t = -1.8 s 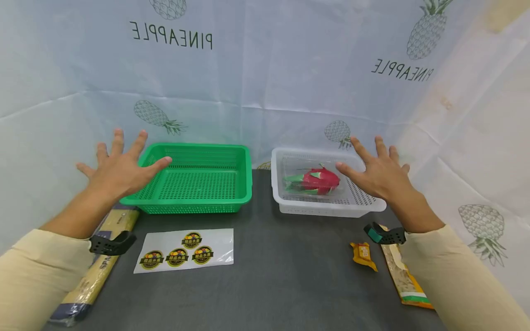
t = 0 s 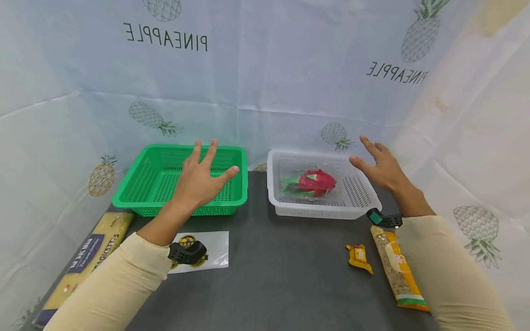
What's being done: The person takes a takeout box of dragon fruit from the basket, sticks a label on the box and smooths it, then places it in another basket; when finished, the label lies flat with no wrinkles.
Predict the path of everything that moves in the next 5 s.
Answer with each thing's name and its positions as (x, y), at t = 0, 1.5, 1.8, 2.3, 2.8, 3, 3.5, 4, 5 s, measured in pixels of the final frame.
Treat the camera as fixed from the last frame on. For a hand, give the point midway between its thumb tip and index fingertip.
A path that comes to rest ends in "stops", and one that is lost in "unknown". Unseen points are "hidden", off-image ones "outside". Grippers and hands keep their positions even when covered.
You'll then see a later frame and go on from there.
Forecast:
clear plastic box of dragon fruit: (308, 181) (308, 181) (308, 181) (308, 181) (308, 181) (308, 181) (308, 179) (308, 177) (320, 172)
left hand: (222, 152) (277, 172) (281, 175) (284, 180) (283, 186) stops
right hand: (360, 146) (353, 153) (349, 155) (342, 159) (334, 164) (331, 169) (326, 174) (330, 169) (349, 167)

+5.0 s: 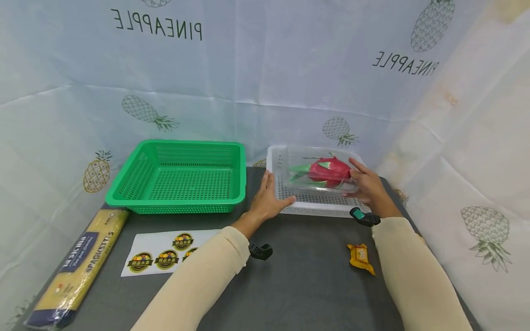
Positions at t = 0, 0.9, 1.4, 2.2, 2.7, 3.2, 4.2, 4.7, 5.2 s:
clear plastic box of dragon fruit: (321, 170) (333, 166) (332, 165) (321, 179) (315, 196) (308, 214) (289, 249) (284, 259) (283, 262)
right hand: (352, 164) (368, 158) (371, 157) (362, 169) (359, 187) (357, 207) (337, 246) (330, 256) (327, 260)

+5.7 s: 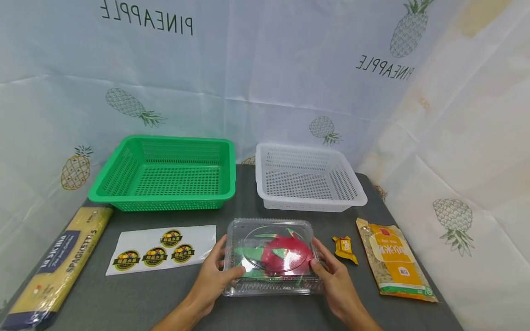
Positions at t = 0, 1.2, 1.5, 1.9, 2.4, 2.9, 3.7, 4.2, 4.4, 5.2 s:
left hand: (234, 253) (232, 255) (232, 255) (232, 256) (232, 256) (232, 255) (223, 247) (213, 239) (208, 237) (185, 228)
right hand: (313, 251) (318, 223) (314, 220) (303, 216) (292, 219) (290, 226) stops

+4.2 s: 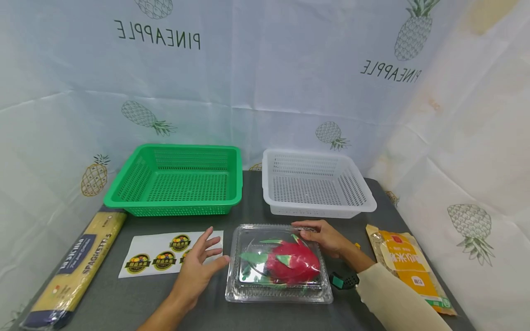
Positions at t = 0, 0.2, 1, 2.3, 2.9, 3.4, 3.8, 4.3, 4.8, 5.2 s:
round black and gold label sticker: (180, 243) (180, 243) (180, 243) (180, 243) (178, 244) (178, 243) (180, 241) (179, 237) (193, 233) (205, 230)
left hand: (219, 243) (214, 241) (192, 232) (171, 239) (175, 242) (176, 242) (173, 242) (175, 237) (191, 232) (204, 228)

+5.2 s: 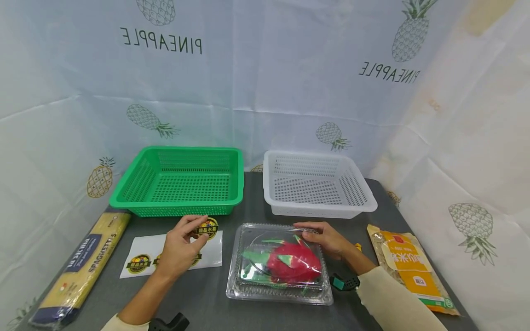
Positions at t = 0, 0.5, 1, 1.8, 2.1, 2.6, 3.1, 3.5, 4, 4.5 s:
round black and gold label sticker: (206, 228) (222, 228) (241, 229) (269, 240) (276, 243) (281, 248) stops
left hand: (206, 227) (222, 226) (241, 229) (271, 238) (277, 242) (282, 245) (282, 246) (282, 247) (282, 247) (284, 254)

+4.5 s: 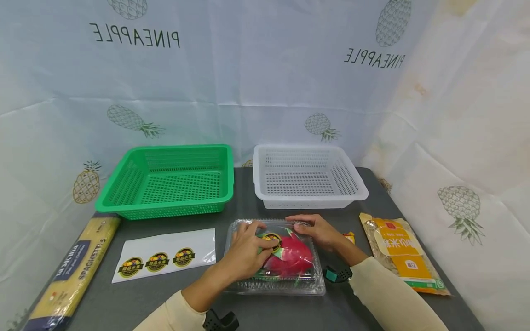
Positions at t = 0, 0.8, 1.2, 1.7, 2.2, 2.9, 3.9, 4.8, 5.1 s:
left hand: (277, 249) (274, 257) (263, 257) (263, 250) (275, 249) (277, 261) (253, 240) (204, 211) (184, 203)

